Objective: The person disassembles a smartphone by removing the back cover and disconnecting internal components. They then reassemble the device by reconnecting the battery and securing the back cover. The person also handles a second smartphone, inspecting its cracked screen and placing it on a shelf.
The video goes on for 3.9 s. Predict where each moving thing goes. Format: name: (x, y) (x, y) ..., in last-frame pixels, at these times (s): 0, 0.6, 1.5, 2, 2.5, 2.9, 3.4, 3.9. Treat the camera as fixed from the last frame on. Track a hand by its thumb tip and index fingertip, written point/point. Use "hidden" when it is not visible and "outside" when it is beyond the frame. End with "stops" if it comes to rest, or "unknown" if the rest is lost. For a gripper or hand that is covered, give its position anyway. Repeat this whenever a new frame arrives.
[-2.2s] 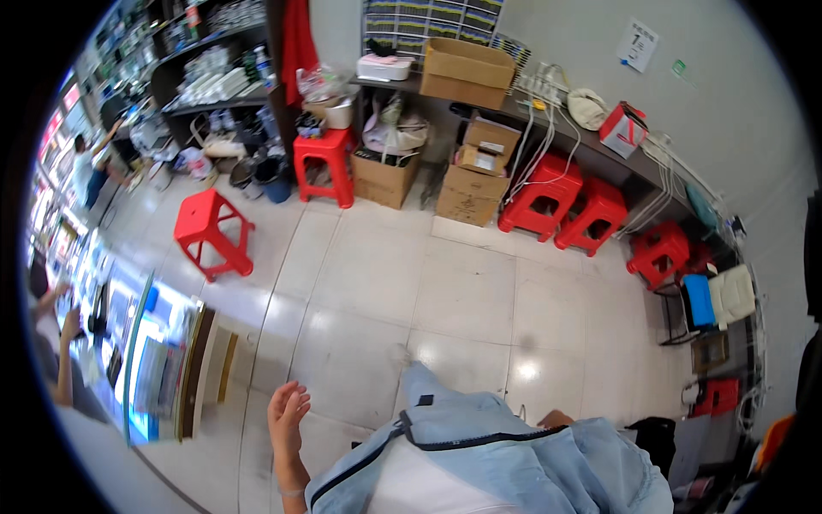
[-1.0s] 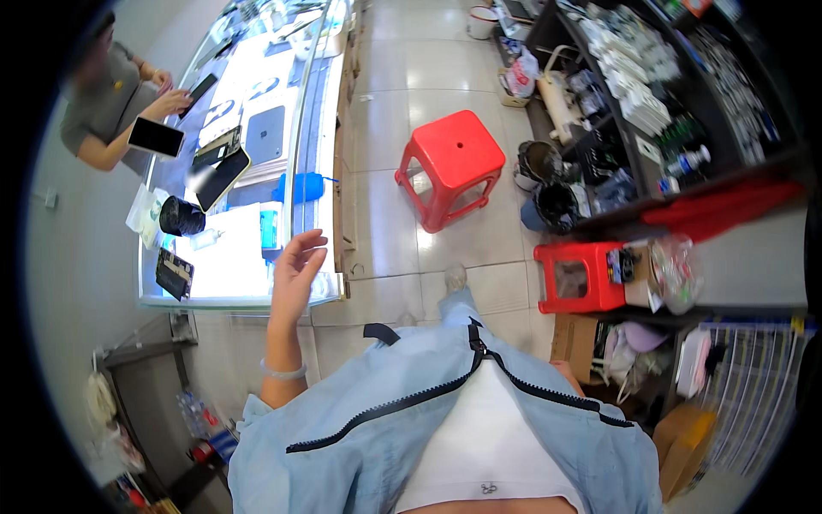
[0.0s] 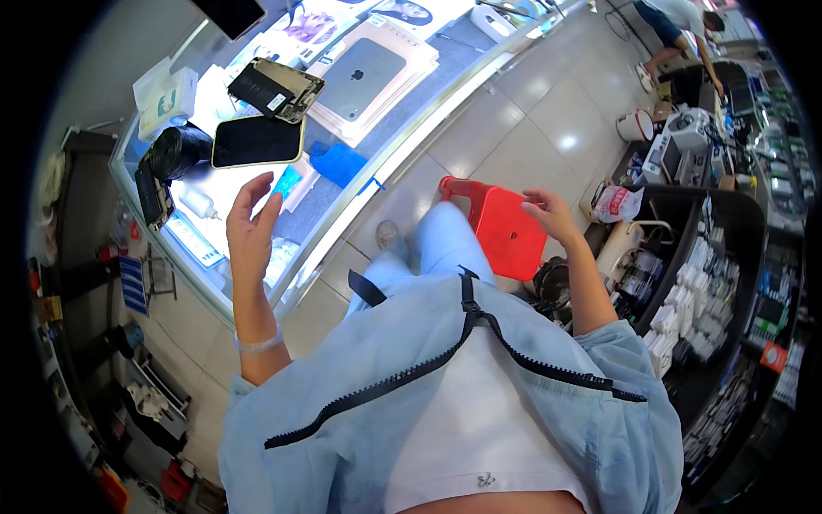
open phone chassis without screen: (280, 91) (280, 91) (411, 85) (435, 91) (434, 91) (429, 91) (428, 91) (415, 87)
black phone battery with white label: (261, 91) (261, 91) (261, 91) (386, 89) (395, 72) (414, 78) (416, 80) (402, 80)
left hand: (276, 196)/(267, 177) (304, 145)/(256, 136) (386, 129)/(349, 118) (419, 118)/(380, 45) (417, 89)/(386, 32) (395, 63)/(380, 47) (392, 67)/(387, 53) (384, 91)/(370, 76)
right hand: (523, 204)/(523, 192) (419, 80)/(403, 73) (459, 88)/(455, 92) (482, 91)/(473, 86) (443, 88)/(413, 66) (465, 92)/(440, 71) (493, 112)/(456, 96) (479, 92)/(466, 72)

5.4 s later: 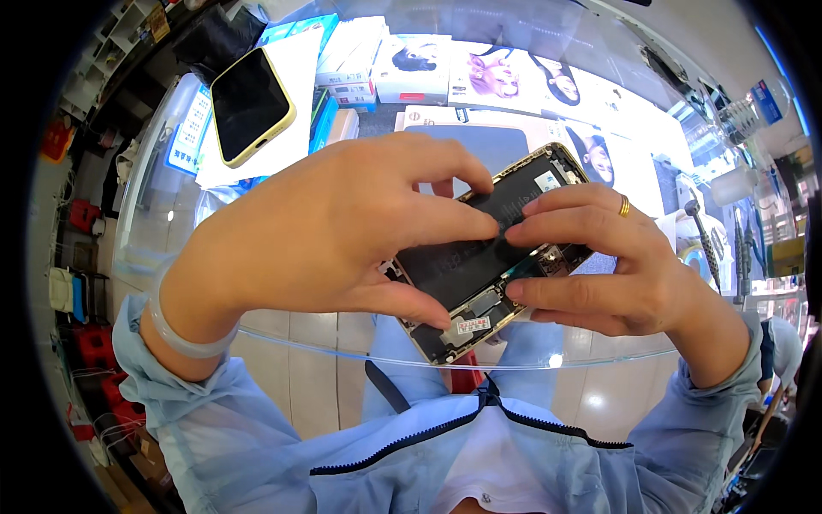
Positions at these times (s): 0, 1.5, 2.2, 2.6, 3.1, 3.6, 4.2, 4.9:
open phone chassis without screen: (488, 253) (504, 251) stops
black phone battery with white label: (478, 234) (499, 223) (499, 225) (500, 226) (502, 218) (503, 220) (503, 220) (501, 227)
left hand: (427, 319)/(489, 237) (419, 347)/(479, 293) (424, 347)/(479, 293) (424, 344)/(480, 291) (434, 349)/(478, 299) (434, 348)/(480, 296) (424, 342)/(470, 294) (423, 341)/(475, 292)

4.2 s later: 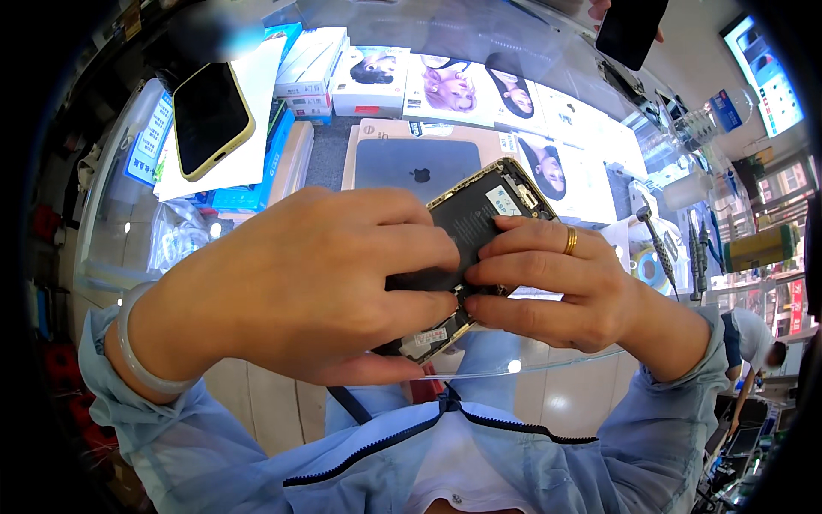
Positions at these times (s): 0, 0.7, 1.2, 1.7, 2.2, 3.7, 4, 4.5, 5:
open phone chassis without screen: (462, 260) (461, 262) (461, 262) (461, 260) (470, 258) (341, 112) stops
black phone battery with white label: (457, 234) (456, 241) (456, 241) (457, 235) (460, 231) (332, 105) stops
smartphone with cracked black screen: (631, 31) (631, 31) (631, 31) (631, 31) (631, 31) (612, 120) (577, 255) (546, 301) (535, 309)
left hand: (385, 354)/(428, 306) (384, 353)/(432, 304) (384, 355)/(432, 307) (387, 352)/(433, 305) (394, 352)/(444, 302) (489, 219)/(568, 51) (484, 285)/(578, 175) (461, 314)/(558, 235) (455, 312)/(548, 228)
right hand: (506, 314)/(490, 304) (515, 319)/(493, 294) (501, 316)/(491, 297) (506, 316)/(490, 292) outside/(686, 5) (663, 155)/(661, 129) (624, 295)/(609, 252) (565, 364)/(606, 269) (563, 362)/(596, 306)

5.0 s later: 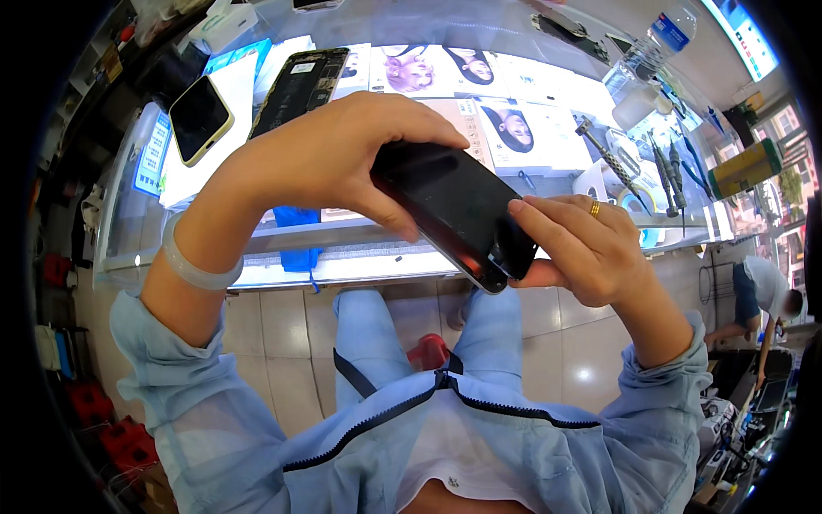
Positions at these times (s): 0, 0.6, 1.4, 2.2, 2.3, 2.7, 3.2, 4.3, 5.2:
smartphone with cracked black screen: (455, 211) (452, 204) (443, 222) (420, 223) (420, 223) (434, 272) (407, 367) (391, 384) (393, 364)
small thin pry tool: hidden hidden hidden hidden hidden (595, 304) (506, 383) (473, 394) (461, 382)
left hand: (395, 232)/(461, 145) (395, 218)/(442, 148) (387, 259)/(447, 157) (411, 413)/(408, 371) (430, 328)/(466, 321) (456, 339)/(474, 304) (385, 377)/(418, 332) (370, 392)/(413, 353) (368, 363)/(399, 338)
right hand: (514, 274)/(526, 207) (518, 279)/(530, 210) (513, 294)/(519, 232) (640, 247)/(650, 219) (646, 242)/(651, 225) (597, 309)/(608, 285) (512, 391)/(515, 382) (479, 399)/(485, 395) (466, 382)/(474, 380)

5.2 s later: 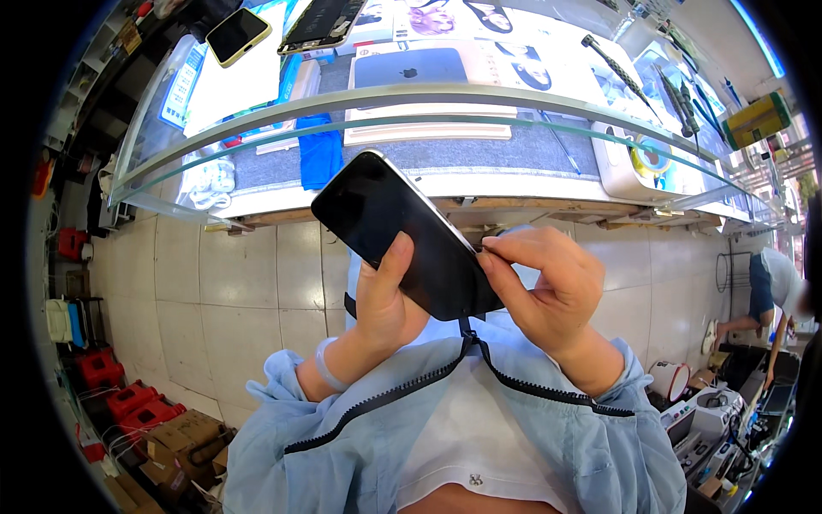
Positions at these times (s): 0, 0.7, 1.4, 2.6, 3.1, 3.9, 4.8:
smartphone with cracked black screen: (406, 238) (404, 238) (415, 233) (388, 226) (365, 232) stops
small thin pry tool: (479, 248) (474, 244) (477, 226) (464, 293) (451, 315) (435, 292) (415, 264)
left hand: (378, 238)/(414, 214) (395, 247)/(419, 215) (413, 242)/(423, 210) (308, 216)/(402, 171) (282, 241)/(371, 172) (318, 264)/(378, 179) (365, 250)/(373, 190)
right hand: (485, 253)/(494, 241) (482, 252)/(491, 235) (477, 238)/(485, 223) (470, 297)/(477, 285) (462, 317)/(464, 305) (448, 294)/(452, 283) (433, 273)/(431, 257)

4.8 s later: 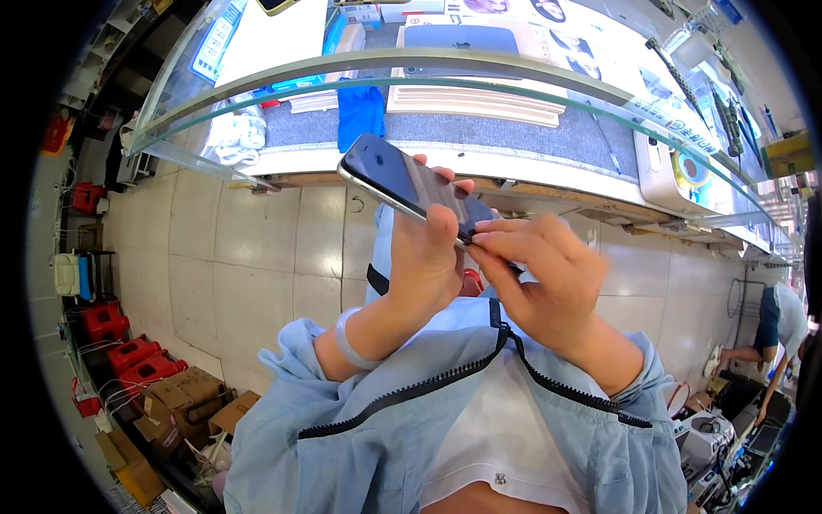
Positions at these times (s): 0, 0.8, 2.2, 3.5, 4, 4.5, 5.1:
smartphone with cracked black screen: (424, 195) (422, 187) (453, 229) (452, 260) (454, 249) (451, 260) (468, 256)
left hand: (422, 218)/(427, 157) (401, 201)/(380, 131) (378, 144)/(450, 143) (388, 158)/(517, 167) (383, 130)/(529, 143) (381, 127)/(535, 146) (396, 132)/(543, 152)
right hand: (485, 252)/(488, 235) (467, 241)/(473, 230) (504, 312)/(492, 241) (705, 39)/(677, 4) unknown

